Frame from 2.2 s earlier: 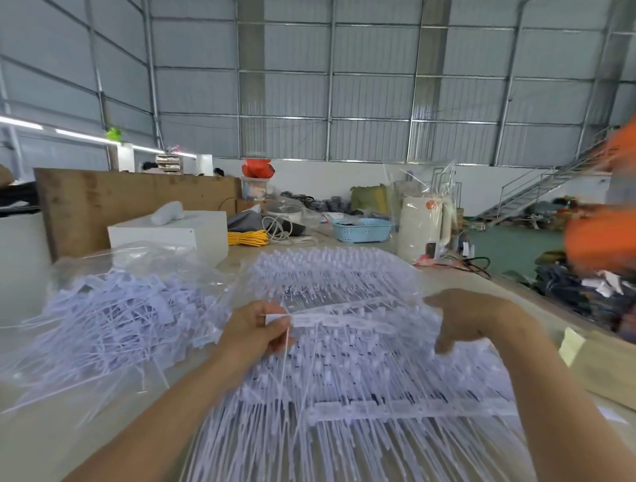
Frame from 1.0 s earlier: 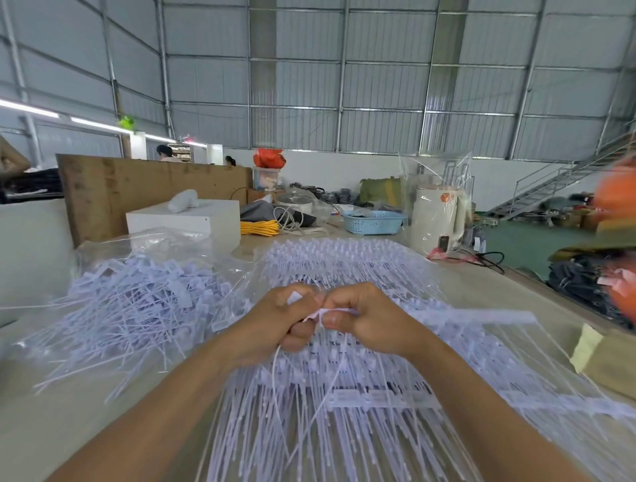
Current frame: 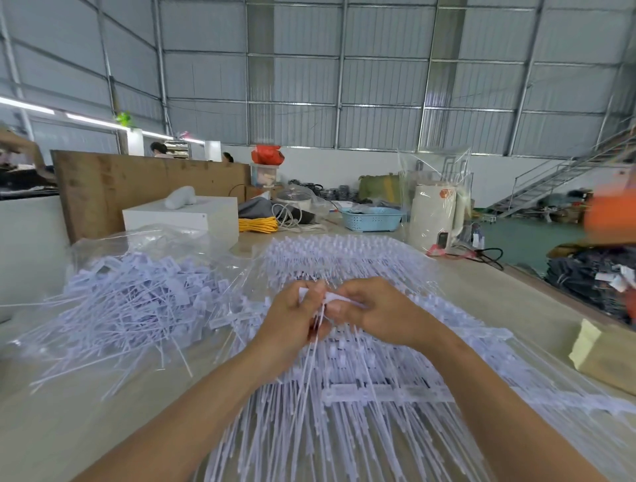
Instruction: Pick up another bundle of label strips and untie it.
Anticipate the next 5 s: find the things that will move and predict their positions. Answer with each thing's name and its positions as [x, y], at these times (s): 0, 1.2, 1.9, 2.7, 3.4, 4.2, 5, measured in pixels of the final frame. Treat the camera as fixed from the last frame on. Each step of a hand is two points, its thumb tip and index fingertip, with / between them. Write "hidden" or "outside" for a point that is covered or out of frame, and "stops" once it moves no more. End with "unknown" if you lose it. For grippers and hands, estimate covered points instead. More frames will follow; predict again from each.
white strip of label ties: [412, 316] [428, 310] [484, 328] [389, 308] [412, 303] [404, 253] [360, 303]
small bunch of white label ties: [310, 303] [289, 289] [317, 327] [291, 313] [275, 290] [281, 291] [294, 298]
left hand: [322, 278]/[329, 298] [305, 279]/[304, 272] [333, 308]/[336, 314] [290, 269]/[316, 289] [289, 259]/[294, 275] [285, 262]/[304, 269] [313, 271]/[314, 288]
right hand: [326, 303]/[331, 308] [353, 280]/[344, 282] [399, 308]/[400, 309] [303, 299]/[278, 285] [293, 275]/[313, 288] [353, 245]/[327, 237] [311, 287]/[325, 304]

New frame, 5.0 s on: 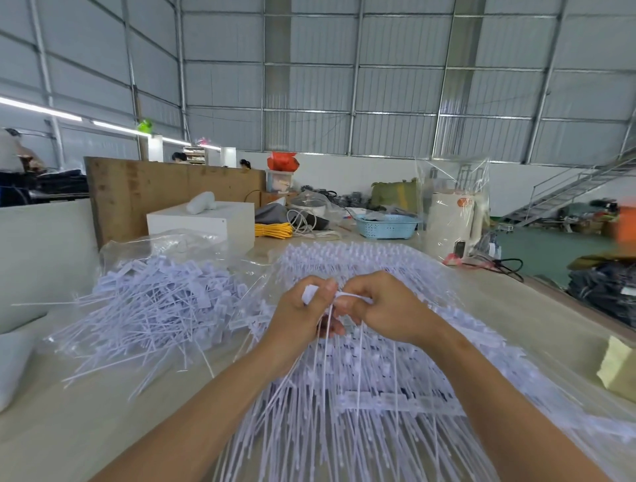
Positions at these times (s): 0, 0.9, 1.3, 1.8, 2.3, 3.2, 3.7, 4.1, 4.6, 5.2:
white strip of label ties: [383, 313] [415, 317] [376, 322] [370, 315] [370, 324] [426, 325] [480, 299] [497, 225] [358, 313] [380, 322]
small bunch of white label ties: [316, 306] [175, 204] [152, 284] hidden hidden hidden hidden hidden hidden hidden
small bunch of white label ties: hidden hidden hidden hidden hidden hidden [339, 330] [291, 295] [317, 325] [330, 331]
left hand: [336, 279]/[336, 296] [175, 135]/[201, 157] [138, 293]/[151, 290] [177, 285]/[181, 250] [277, 266]/[255, 272] [365, 297]/[357, 317] [361, 317]/[357, 329] [290, 275]/[301, 267] [319, 269]/[341, 297] [340, 291]/[343, 309]
right hand: [333, 296]/[349, 314] [384, 282]/[395, 307] [338, 314]/[356, 333] [337, 311]/[352, 331] [340, 329]/[328, 305] [366, 318]/[372, 325] [396, 302]/[404, 313] [458, 187]/[453, 196] [342, 306]/[318, 270] [338, 311]/[352, 328]

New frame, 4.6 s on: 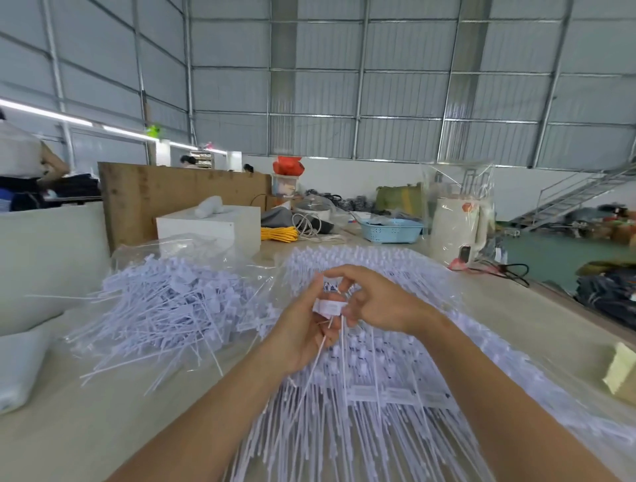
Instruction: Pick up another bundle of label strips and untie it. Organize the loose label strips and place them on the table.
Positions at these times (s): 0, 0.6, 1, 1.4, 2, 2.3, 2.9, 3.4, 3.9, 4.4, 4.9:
white strip of label ties: [363, 316] [385, 326] [410, 306] [398, 299] [369, 314] [374, 316] [379, 323] [387, 330] [380, 325] [377, 318] [374, 315]
small bunch of white label ties: [323, 328] [336, 334] [327, 332] [333, 318] [331, 331] [340, 331] [335, 330] [225, 268] [194, 266] hidden hidden
left hand: [325, 273]/[347, 301] [346, 294]/[349, 312] [350, 310]/[341, 317] [353, 284]/[356, 295] [349, 293]/[349, 308] [350, 288]/[356, 312] [365, 310]/[357, 324] [250, 245]/[244, 244] [215, 272]/[206, 251] [257, 257]/[250, 260] [354, 305]/[357, 320]
right hand: [347, 309]/[324, 274] [343, 315]/[357, 332] [350, 316]/[343, 321] [377, 289]/[372, 294] [354, 318]/[360, 322] [360, 320]/[361, 322] [360, 332]/[366, 335] [368, 330]/[381, 344] [357, 328]/[367, 340] [348, 323]/[353, 324] [347, 330]/[358, 299]

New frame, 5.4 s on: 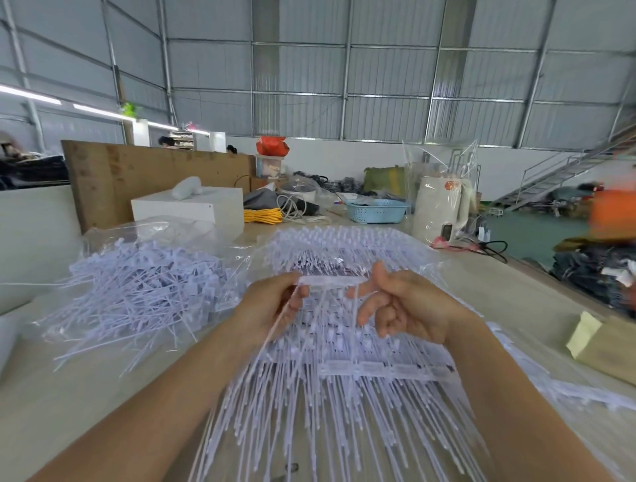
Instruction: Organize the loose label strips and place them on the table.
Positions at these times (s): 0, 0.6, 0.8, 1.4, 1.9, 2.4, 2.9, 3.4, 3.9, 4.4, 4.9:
white strip of label ties: [336, 283] [334, 289] [334, 292] [383, 284] [336, 293] [337, 286] [408, 270] [337, 284] [363, 257] [208, 229] [147, 255]
left hand: [301, 274]/[304, 281] [327, 277]/[326, 287] [328, 272]/[325, 295] [326, 273]/[324, 290] [331, 277]/[331, 296] [332, 272]/[326, 287] [329, 262]/[322, 277] [355, 298]/[349, 278] [352, 288]/[366, 298] [191, 243]/[199, 260] [143, 265]/[147, 267]
right hand: [366, 258]/[346, 292] [329, 294]/[330, 303] [324, 296]/[330, 310] [372, 257]/[374, 270] [331, 297]/[330, 270] [334, 286]/[339, 303] [414, 236]/[407, 251] [328, 278]/[321, 279] [357, 242]/[353, 233] [343, 266]/[338, 262] [343, 307]/[341, 304]

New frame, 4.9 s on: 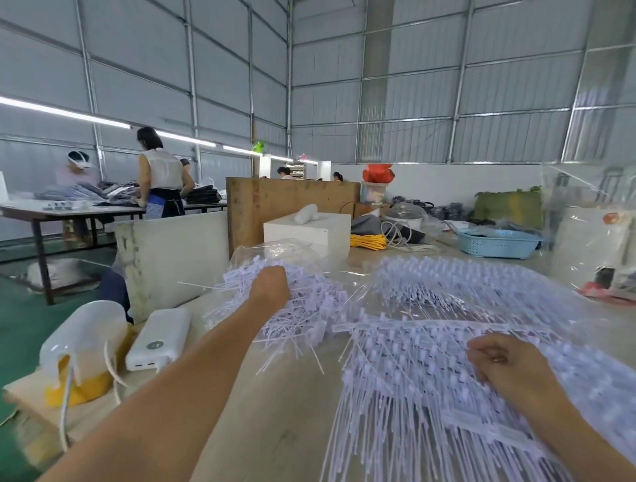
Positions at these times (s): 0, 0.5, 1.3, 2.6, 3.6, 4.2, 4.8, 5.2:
white strip of label ties: [437, 324] [437, 324] [458, 324] [498, 175] [588, 213] [518, 332] [558, 347] [538, 335]
left hand: [275, 282]/[277, 284] [317, 273]/[311, 264] [402, 335]/[379, 321] [552, 107]/[527, 115] [513, 140]/[501, 182] [510, 284]/[462, 229] [439, 338]/[445, 341] [466, 338]/[472, 333]
right hand: [468, 355]/[467, 352] [461, 351]/[459, 350] [479, 348]/[475, 350] [597, 321]/[593, 321] outside/[623, 281] [495, 349]/[472, 326] [527, 377]/[532, 394] [484, 333]/[481, 307]

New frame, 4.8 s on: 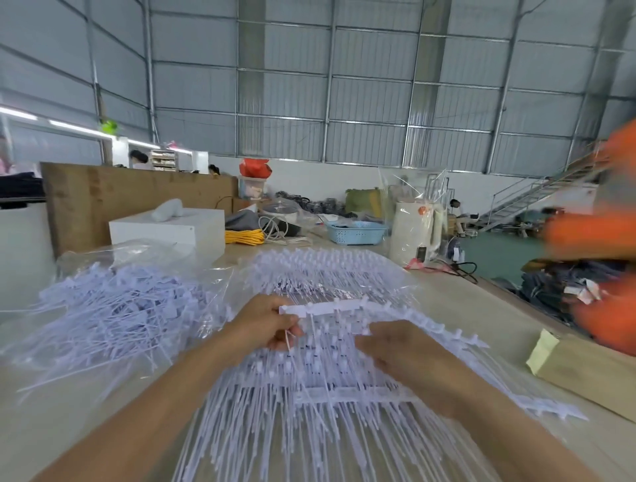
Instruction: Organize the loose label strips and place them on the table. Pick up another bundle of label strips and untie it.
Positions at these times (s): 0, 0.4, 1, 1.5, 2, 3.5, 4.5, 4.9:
white strip of label ties: [378, 310] [362, 303] [401, 206] [403, 335] [393, 340] [405, 352] [395, 339] [403, 306]
small bunch of white label ties: hidden hidden hidden hidden hidden [269, 330] [272, 318] [253, 320]
left hand: [293, 320]/[297, 321] [312, 315]/[316, 310] [296, 292]/[313, 320] [281, 295]/[279, 316] [277, 301]/[275, 324] [292, 292]/[285, 316] [290, 302]/[288, 325] [266, 300]/[269, 310]
right hand: [350, 337]/[355, 350] [319, 309]/[321, 287] [319, 181]/[325, 203] [277, 317]/[279, 328] [273, 324]/[276, 321] [291, 319]/[311, 331] [290, 323]/[286, 323] [307, 269]/[302, 274]

